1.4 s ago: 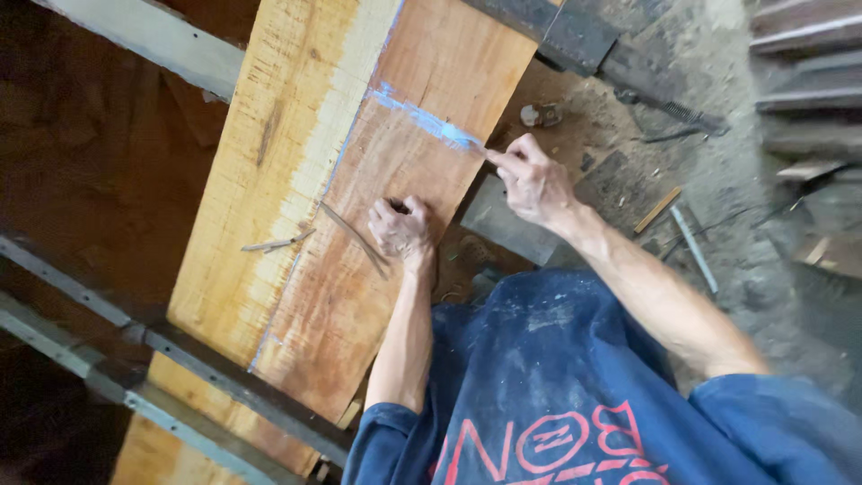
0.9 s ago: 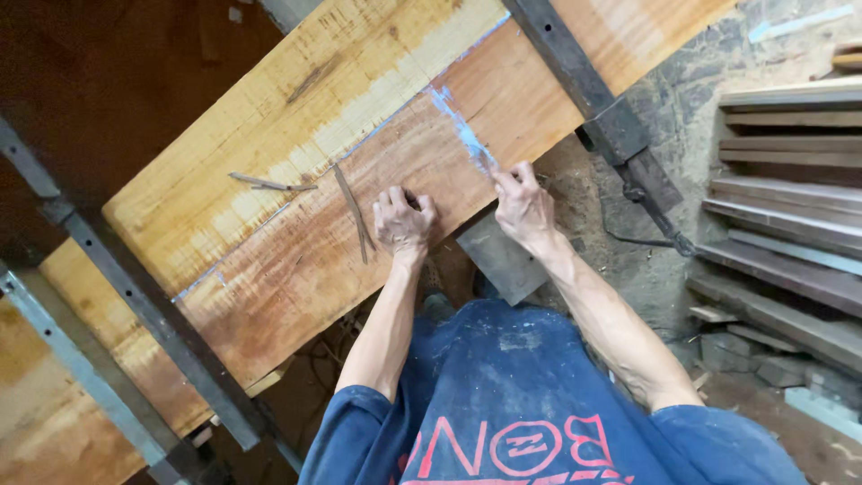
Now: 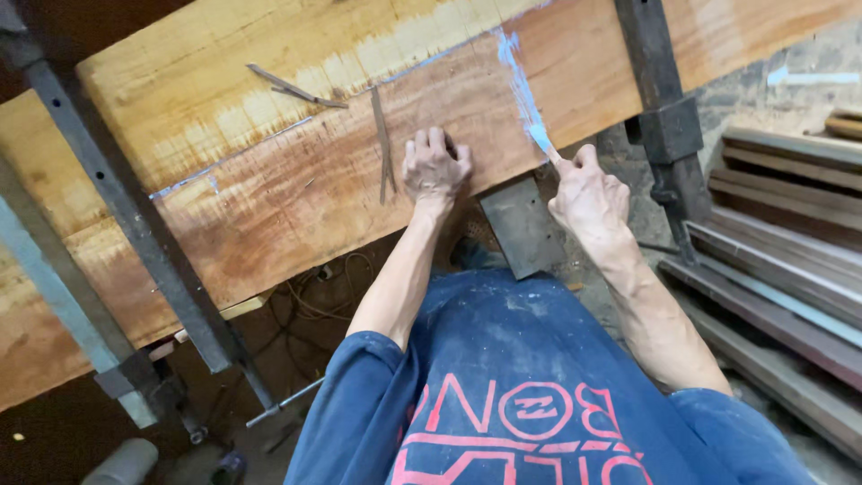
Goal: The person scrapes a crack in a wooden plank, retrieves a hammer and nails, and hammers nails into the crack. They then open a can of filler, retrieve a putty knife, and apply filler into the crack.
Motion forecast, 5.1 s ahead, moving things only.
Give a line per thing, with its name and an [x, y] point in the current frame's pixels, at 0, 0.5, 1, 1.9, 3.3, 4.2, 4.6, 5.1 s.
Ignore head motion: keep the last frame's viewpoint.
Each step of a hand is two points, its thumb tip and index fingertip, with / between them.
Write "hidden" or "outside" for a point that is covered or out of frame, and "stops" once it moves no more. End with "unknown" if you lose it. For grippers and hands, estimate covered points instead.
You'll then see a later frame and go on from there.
flat wooden stick with blue-coated tip: [551, 152] [564, 167] [566, 159] [505, 186] [255, 310] outside outside outside
thin dark wood sliver: [384, 143] [384, 143] [384, 143] [449, 173] [297, 380] hidden hidden hidden
left hand: [456, 148]/[444, 148] [456, 149]/[445, 148] [450, 152]/[441, 151] [434, 203]/[438, 189] [300, 394]/[306, 385] outside outside outside
right hand: [567, 191]/[556, 162] [560, 200]/[559, 178] [541, 190]/[539, 174] [531, 177]/[523, 166] [320, 273]/[311, 265] outside outside outside

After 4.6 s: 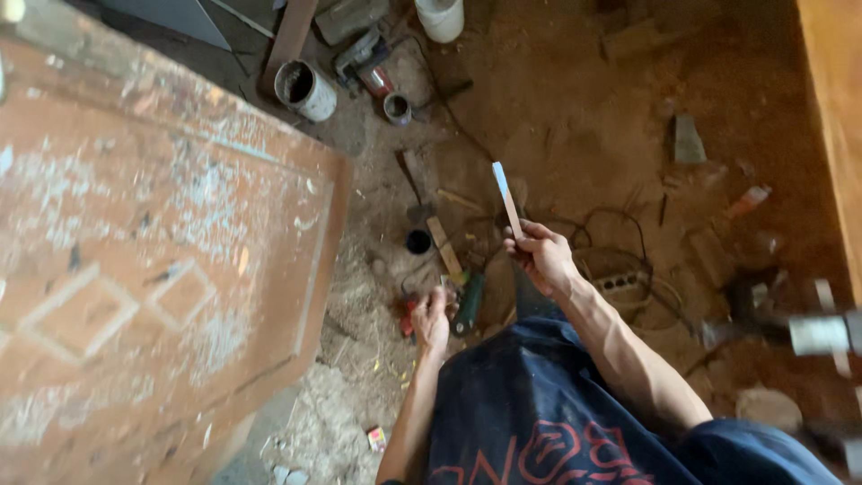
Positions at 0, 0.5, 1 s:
flat wooden stick with blue-coated tip: [509, 205] outside outside
left hand: [438, 287]/[450, 292] [418, 113]/[436, 124] outside
right hand: [522, 238]/[513, 223] outside outside

